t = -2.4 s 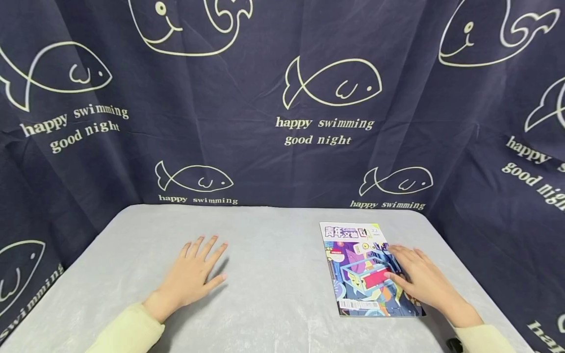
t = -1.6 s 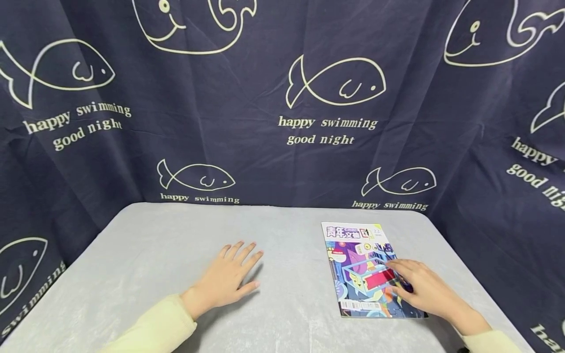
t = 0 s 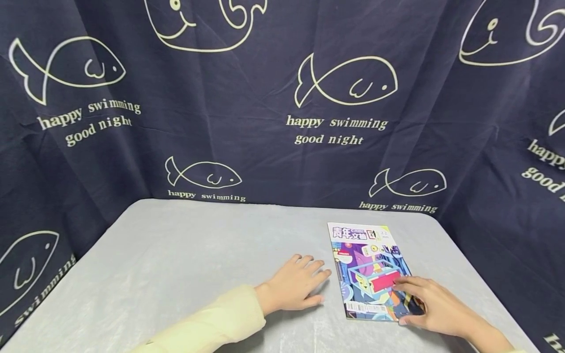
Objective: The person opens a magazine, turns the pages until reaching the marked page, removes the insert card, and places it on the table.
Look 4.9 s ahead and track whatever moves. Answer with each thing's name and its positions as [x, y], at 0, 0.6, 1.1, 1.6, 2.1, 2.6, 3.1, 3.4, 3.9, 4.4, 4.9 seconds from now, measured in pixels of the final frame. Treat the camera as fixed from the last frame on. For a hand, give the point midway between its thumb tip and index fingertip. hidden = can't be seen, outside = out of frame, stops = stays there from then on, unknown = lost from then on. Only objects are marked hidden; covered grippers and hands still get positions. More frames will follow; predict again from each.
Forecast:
left hand: [333, 286] [348, 295] [356, 308] [357, 312] [360, 318] [362, 316] [362, 312] [362, 310] [364, 306] [364, 300] [365, 297]
right hand: [400, 307] [403, 310] [405, 306] [410, 302] [414, 294] [415, 288] [416, 283] [420, 276] [421, 272] [410, 295] [409, 305]

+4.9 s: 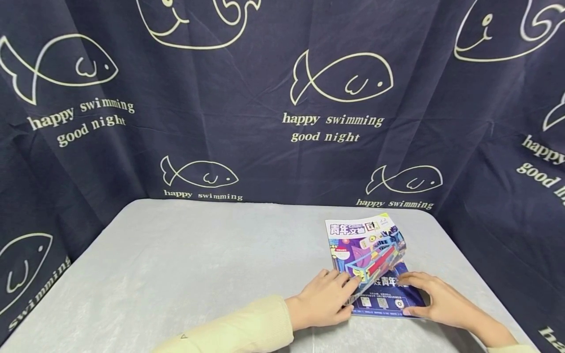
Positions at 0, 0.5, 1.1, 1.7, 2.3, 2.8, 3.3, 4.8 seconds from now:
colorful magazine: [372, 266] [372, 265] [372, 264] [371, 265] [367, 264] [358, 262] [353, 260] [337, 263]
left hand: [363, 294] [366, 290] [366, 293] [360, 291] [353, 291] [353, 292] [351, 294] [343, 302]
right hand: [406, 301] [406, 302] [407, 306] [406, 308] [410, 305] [416, 300] [418, 296] [416, 282]

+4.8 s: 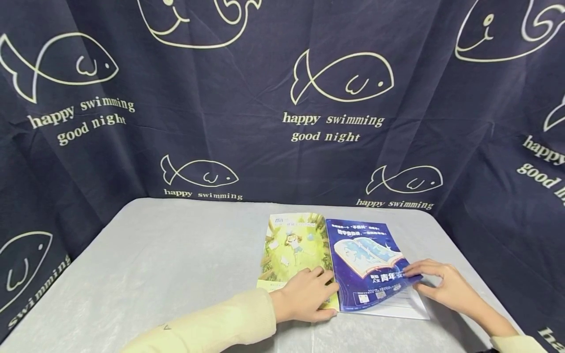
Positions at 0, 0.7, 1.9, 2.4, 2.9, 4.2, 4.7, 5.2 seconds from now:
left hand: [342, 302] [352, 300] [352, 298] [353, 294] stops
right hand: [416, 282] [415, 274] [415, 266] [418, 263] [408, 275] [404, 298] [403, 302] [404, 307]

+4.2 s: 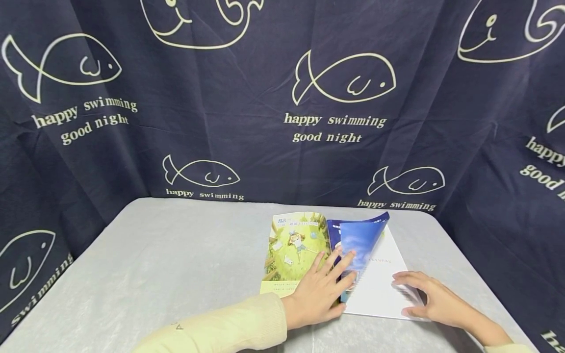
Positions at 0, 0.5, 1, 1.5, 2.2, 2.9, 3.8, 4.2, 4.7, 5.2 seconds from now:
left hand: [357, 290] [357, 293] [354, 292] [352, 294] [348, 297] [348, 300] [347, 302] [350, 302] stops
right hand: [405, 300] [405, 303] [405, 308] [405, 308] [407, 309] [412, 302] [414, 289] [413, 283] [409, 278] [410, 277]

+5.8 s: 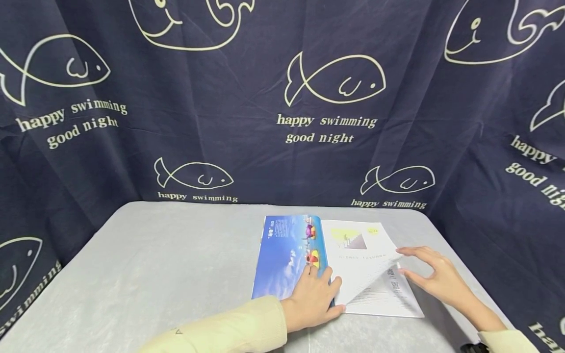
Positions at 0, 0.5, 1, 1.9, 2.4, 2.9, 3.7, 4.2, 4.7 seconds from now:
right hand: [406, 264] [408, 263] [398, 276] [395, 293] [394, 295] [395, 297] [397, 306] stops

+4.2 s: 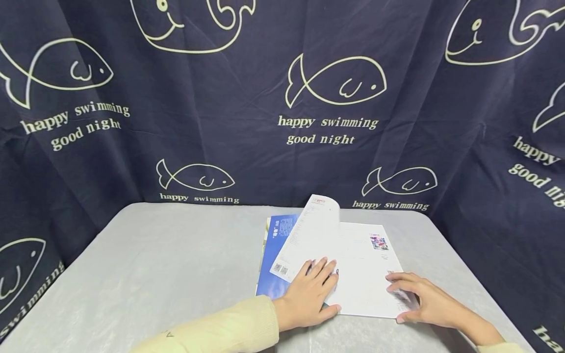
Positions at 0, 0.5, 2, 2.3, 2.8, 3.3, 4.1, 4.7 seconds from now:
left hand: [345, 292] [345, 295] [343, 300] [344, 302] [348, 302] [351, 302] [349, 298] [349, 292]
right hand: [399, 308] [399, 306] [405, 288] [405, 284] [402, 278] [400, 273] [403, 259] [399, 269]

